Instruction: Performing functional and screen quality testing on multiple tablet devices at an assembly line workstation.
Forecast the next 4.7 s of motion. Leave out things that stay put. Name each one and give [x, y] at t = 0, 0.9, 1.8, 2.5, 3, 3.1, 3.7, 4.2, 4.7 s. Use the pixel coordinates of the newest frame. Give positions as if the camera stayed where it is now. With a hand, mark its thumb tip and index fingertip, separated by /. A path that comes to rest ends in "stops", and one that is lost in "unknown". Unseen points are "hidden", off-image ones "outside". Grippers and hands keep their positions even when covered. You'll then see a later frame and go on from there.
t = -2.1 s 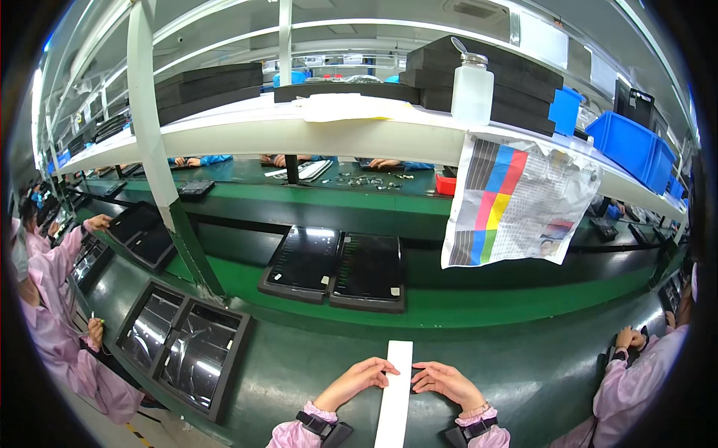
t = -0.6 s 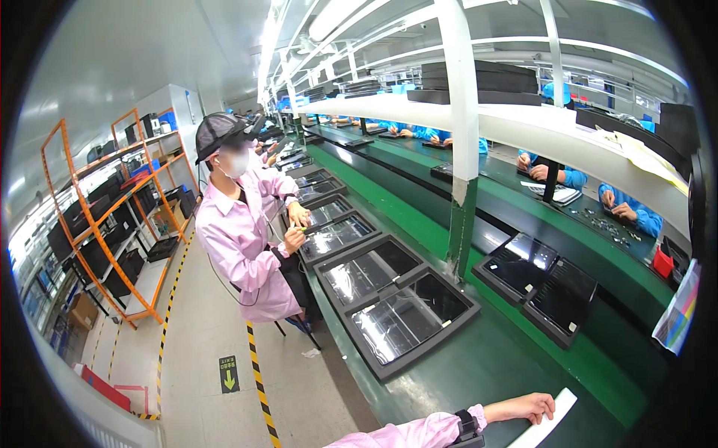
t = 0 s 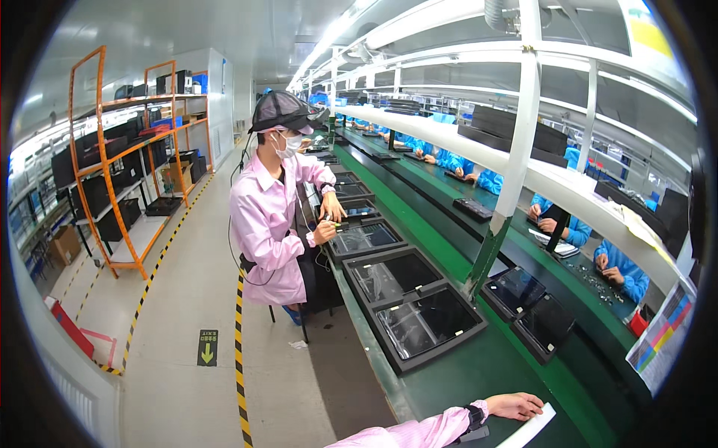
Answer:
long white foam strip: [523, 436] [538, 438] stops
left hand: [535, 412]/[543, 409] [524, 404]/[533, 400] [523, 406]/[532, 404] [532, 409]/[535, 413] [528, 409]/[533, 411] [525, 411]/[532, 415] [519, 408]/[524, 410] stops
right hand: [559, 401]/[562, 390] [520, 418]/[529, 418] [529, 408]/[541, 403] outside/[536, 438] [588, 426]/[596, 409] [586, 430]/[589, 419] [543, 443]/[543, 435] stops

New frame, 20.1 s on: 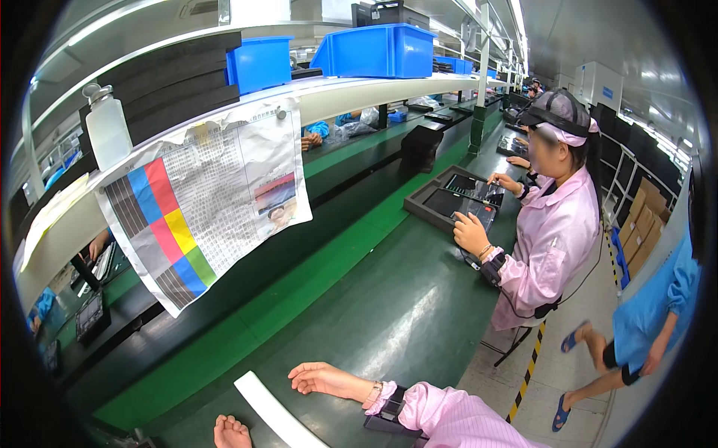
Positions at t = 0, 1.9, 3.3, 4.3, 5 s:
long white foam strip: [278, 418] [278, 418] outside outside outside
black foam tablet tray: [455, 202] [455, 202] [320, 411] [306, 424] [297, 431]
black tablet: [472, 188] [472, 188] [364, 386] [359, 394] [353, 403]
left hand: [219, 426]/[224, 422] [219, 424]/[224, 421] outside/[248, 444] outside/[216, 443] outside
right hand: [300, 381]/[292, 381] [298, 379]/[290, 380] outside [402, 373]/[407, 344] [349, 399]/[336, 372]

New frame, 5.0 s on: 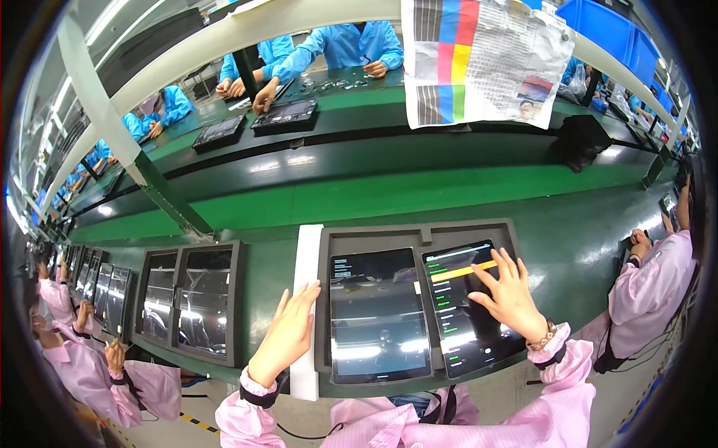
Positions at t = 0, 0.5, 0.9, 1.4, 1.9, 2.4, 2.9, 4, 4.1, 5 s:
black tablet: [473, 307] [474, 307] [475, 302] [453, 279] [425, 321] [454, 307] [472, 220] [473, 142] [474, 147] [497, 210]
left hand: [309, 322]/[320, 292] [321, 313]/[336, 289] [320, 311]/[331, 289] [391, 341]/[415, 309] [359, 350]/[379, 316] [369, 340]/[389, 318] [370, 278]/[384, 246] [424, 204]/[414, 162] [421, 194]/[419, 162] [427, 267]/[423, 235]
right hand: [474, 301]/[482, 271] [520, 292]/[517, 292] [523, 288]/[512, 293] [534, 286]/[512, 277] [565, 229]/[542, 188] [538, 259]/[535, 235] [566, 219]/[525, 211] [541, 133]/[511, 126] [544, 138]/[514, 129] [578, 210]/[546, 196]

